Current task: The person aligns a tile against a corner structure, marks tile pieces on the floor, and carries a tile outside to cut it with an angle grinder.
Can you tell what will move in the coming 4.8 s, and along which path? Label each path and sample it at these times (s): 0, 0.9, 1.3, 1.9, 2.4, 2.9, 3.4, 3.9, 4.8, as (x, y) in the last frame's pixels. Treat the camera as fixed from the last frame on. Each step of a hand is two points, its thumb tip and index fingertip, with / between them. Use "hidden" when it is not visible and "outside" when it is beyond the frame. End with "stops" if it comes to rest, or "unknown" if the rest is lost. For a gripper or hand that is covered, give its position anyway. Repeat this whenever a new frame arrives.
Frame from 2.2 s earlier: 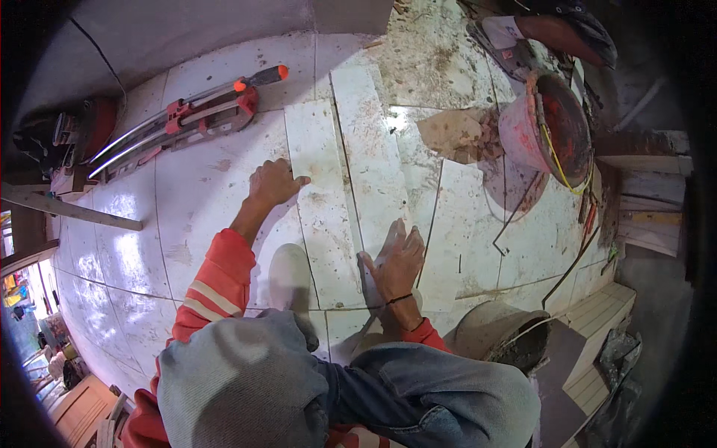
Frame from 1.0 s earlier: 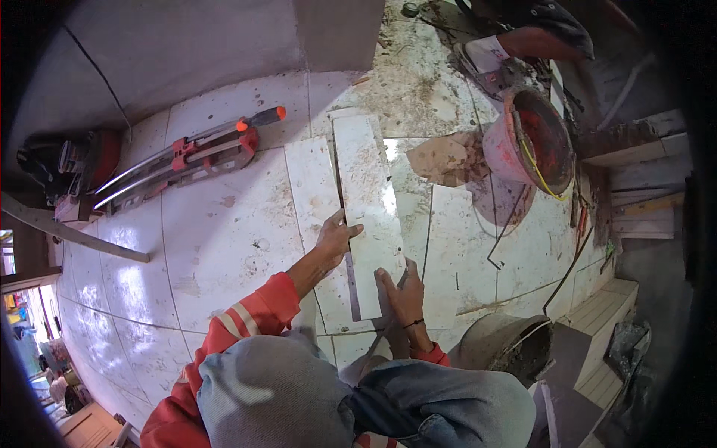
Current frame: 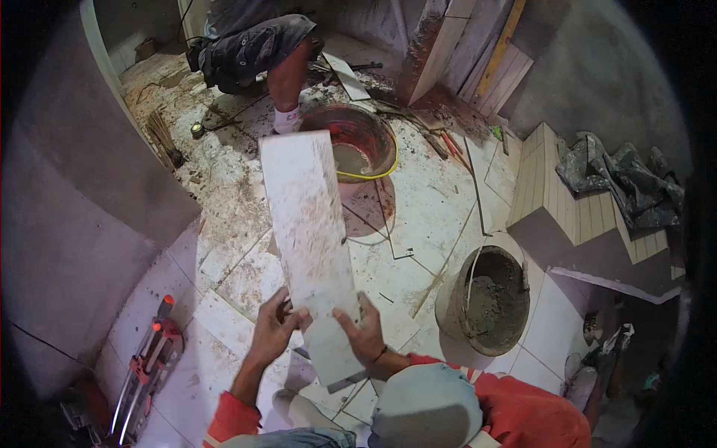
long white tile: (314, 255) (482, 74) outside outside outside outside outside stops
left hand: (308, 310)/(301, 283) outside/(209, 390) (169, 359)/(192, 255) (167, 275)/(197, 220) (218, 95)/(245, 87) outside (186, 209)/(232, 160) (148, 260)/(184, 206) (154, 273)/(185, 210)
right hand: (337, 309)/(342, 296) (496, 89)/(498, 118) outside/(479, 8) outside outside outside outside outside outside

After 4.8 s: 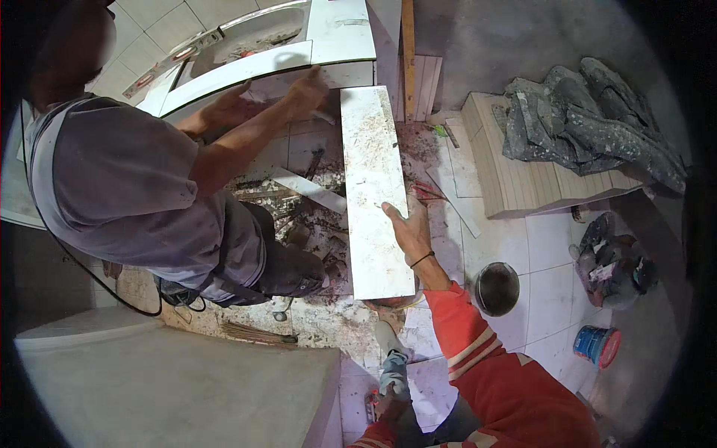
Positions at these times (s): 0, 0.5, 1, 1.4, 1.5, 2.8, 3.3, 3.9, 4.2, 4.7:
long white tile: (375, 189) (370, 189) (387, 209) (467, 304) (495, 361) outside outside hidden hidden hidden
left hand: (409, 400)/(391, 382) (409, 400)/(392, 382) (410, 396)/(392, 382) (411, 388)/(398, 376) (442, 414)/(424, 396) outside outside outside unknown
right hand: (383, 205)/(392, 201) (380, 204)/(388, 200) (399, 226)/(408, 217) (492, 332)/(494, 315) (534, 378)/(536, 360) outside outside unknown

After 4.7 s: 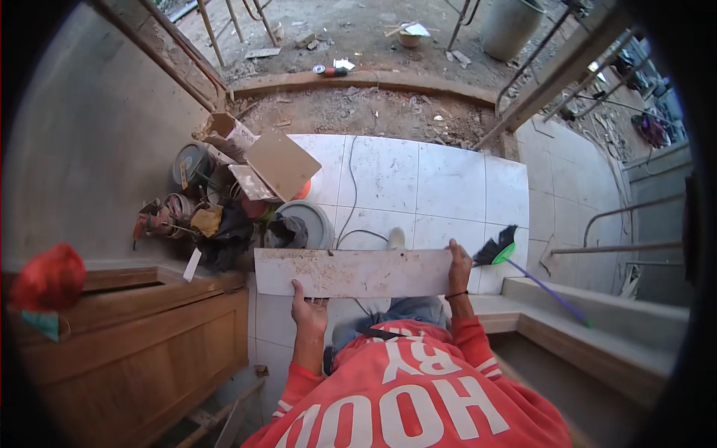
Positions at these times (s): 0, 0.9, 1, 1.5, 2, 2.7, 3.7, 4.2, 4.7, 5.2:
long white tile: (356, 273) (349, 54) (349, 51) (350, 79) (351, 93) (329, 77) (330, 74) (330, 68) (327, 61) (327, 61)
red angle grinder: (330, 72) (330, 72) (330, 72) (330, 72) (326, 68) (331, 37) (337, 41) (338, 50) (337, 63) (338, 62)
left hand: (294, 273)/(305, 265) (341, 67)/(350, 74) (346, 60)/(355, 67) (342, 84)/(348, 90) (340, 98)/(346, 106) (323, 80)/(327, 86) (327, 75)/(322, 84) (332, 71)/(328, 77) (333, 66)/(336, 65) (332, 63)/(336, 66)
right hand: (455, 236)/(448, 248) (379, 47)/(388, 45) (376, 45)/(385, 43) (353, 62)/(350, 55) (334, 73)/(334, 66) (337, 39)/(337, 42) (343, 45)/(341, 48) (344, 55)/(343, 56) (346, 65)/(342, 66) (348, 65)/(344, 66)

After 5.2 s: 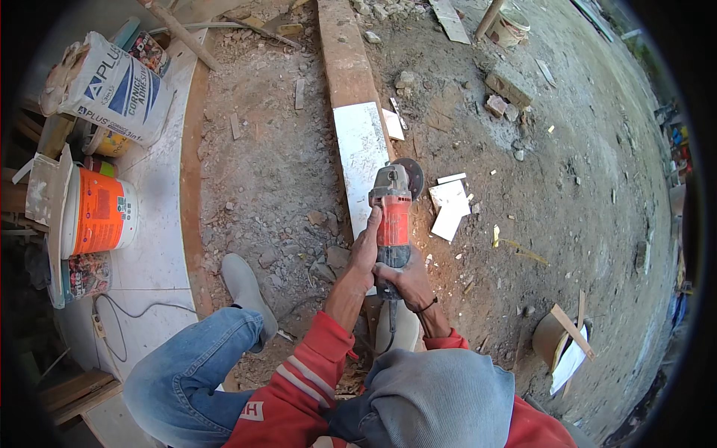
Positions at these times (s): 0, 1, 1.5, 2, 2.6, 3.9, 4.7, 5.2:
red angle grinder: (393, 224) (388, 225) (357, 144) (351, 128) stops
left hand: (372, 207)/(392, 215) (364, 211)/(388, 218) (375, 155)/(361, 160) (366, 135)/(353, 142) (367, 134)/(353, 142) (369, 134)/(356, 143) (367, 132)/(361, 143) (368, 137)/(359, 148)
right hand: (374, 269)/(381, 248) (370, 267)/(380, 242) (343, 174)/(375, 159) (337, 154)/(366, 147) (335, 152)/(364, 145) (339, 152)/(368, 144) (338, 150)/(366, 146) (338, 157)/(367, 148)

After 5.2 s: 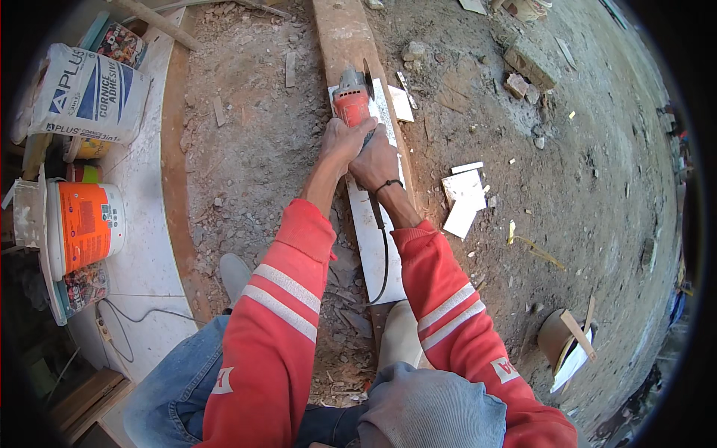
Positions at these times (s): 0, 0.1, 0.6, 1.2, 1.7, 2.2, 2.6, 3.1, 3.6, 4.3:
red angle grinder: (353, 111) (353, 112) (353, 120) (351, 101) (347, 101) (352, 108) (355, 116) (352, 121) (358, 132) (419, 150)
left hand: (374, 121)/(363, 132) (372, 122)/(359, 133) (375, 130)/(360, 139) (372, 110)/(361, 121) (370, 111)/(360, 122) (374, 117)/(365, 132) (376, 125)/(365, 138) (374, 131)/(361, 141) (378, 144)/(357, 151) (359, 197)/(352, 198)
right hand: (339, 146)/(374, 133) (338, 148)/(373, 134) (341, 155)/(374, 144) (337, 133)/(371, 128) (335, 134)/(370, 127) (339, 142)/(373, 133) (343, 150)/(374, 144) (342, 155)/(375, 149) (346, 170)/(378, 158) (391, 191)/(414, 167)

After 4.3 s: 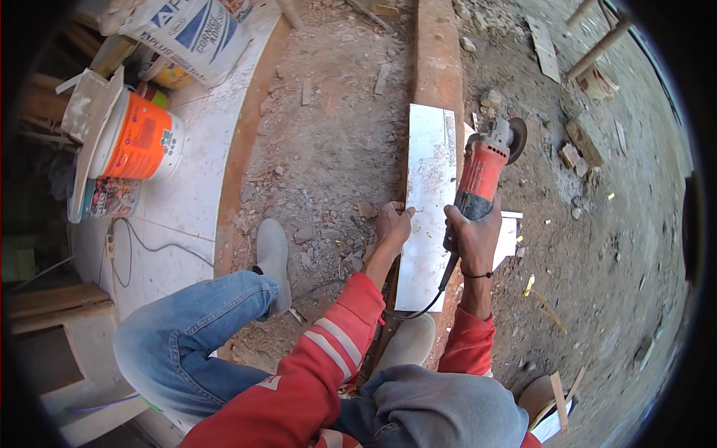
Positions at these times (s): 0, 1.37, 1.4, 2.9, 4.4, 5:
long white tile: (427, 207) (346, 126) (341, 124) (325, 136) stops
red angle grinder: (482, 179) (364, 150) (349, 147) (333, 88) stops
left hand: (412, 208)/(405, 208) (348, 126)/(348, 128) (344, 126)/(344, 128) (347, 95)/(339, 102) (345, 87)/(340, 94) (347, 89)/(341, 96)
right hand: (450, 206)/(473, 193) (328, 202)/(356, 200) (315, 198)/(344, 196) (317, 110)/(347, 104) (315, 101)/(345, 96) (316, 102)/(346, 98)

